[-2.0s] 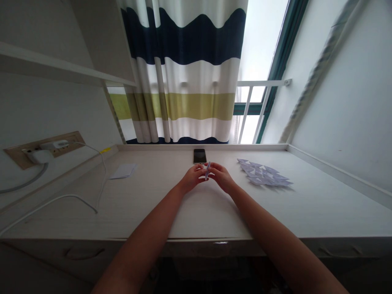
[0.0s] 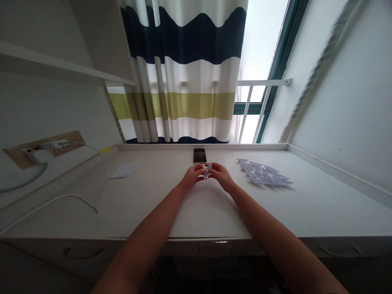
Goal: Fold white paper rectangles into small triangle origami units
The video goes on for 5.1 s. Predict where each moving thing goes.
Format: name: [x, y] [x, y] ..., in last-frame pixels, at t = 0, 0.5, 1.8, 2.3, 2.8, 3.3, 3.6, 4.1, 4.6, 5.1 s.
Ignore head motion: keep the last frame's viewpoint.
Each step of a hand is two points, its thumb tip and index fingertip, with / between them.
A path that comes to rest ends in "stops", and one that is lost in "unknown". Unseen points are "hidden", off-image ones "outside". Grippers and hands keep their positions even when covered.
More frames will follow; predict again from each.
small folded white origami unit: [208, 171] [208, 171] [207, 170] [206, 170] [205, 169] [205, 165] [213, 157] [244, 149] [256, 161] hidden
left hand: [207, 170]/[203, 171] [207, 170]/[203, 171] [206, 168]/[203, 169] [205, 168]/[203, 169] [203, 167]/[203, 168] [204, 162]/[203, 164] [210, 156]/[208, 156] [241, 148]/[239, 149] [252, 157]/[250, 158] [233, 151]/[234, 152]
right hand: [207, 169]/[205, 167] [206, 171]/[204, 167] [208, 167]/[204, 166] [208, 168]/[204, 167] [208, 168]/[204, 167] [210, 162]/[207, 164] [216, 154]/[216, 157] [249, 150]/[248, 151] [260, 160]/[259, 161] [242, 150]/[239, 151]

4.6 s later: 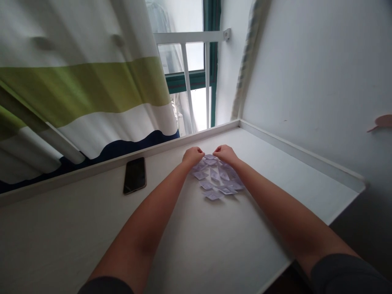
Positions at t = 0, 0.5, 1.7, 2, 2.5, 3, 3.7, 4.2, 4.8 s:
white rectangular paper sheet: outside outside outside outside [81, 209] [124, 216] [126, 232] [128, 224] [125, 224]
left hand: [204, 155]/[203, 156] [175, 161]/[177, 161] outside outside [47, 233]/[61, 228] [100, 234]/[111, 216] [108, 245]/[114, 215] [117, 242]/[119, 221] [113, 240]/[119, 229]
right hand: [214, 155]/[214, 155] [185, 156]/[183, 157] [15, 281]/[9, 284] [0, 277]/[1, 276] [72, 221]/[89, 213] [125, 226]/[129, 213] [116, 250]/[125, 230] [117, 246]/[131, 227] [120, 235]/[127, 229]

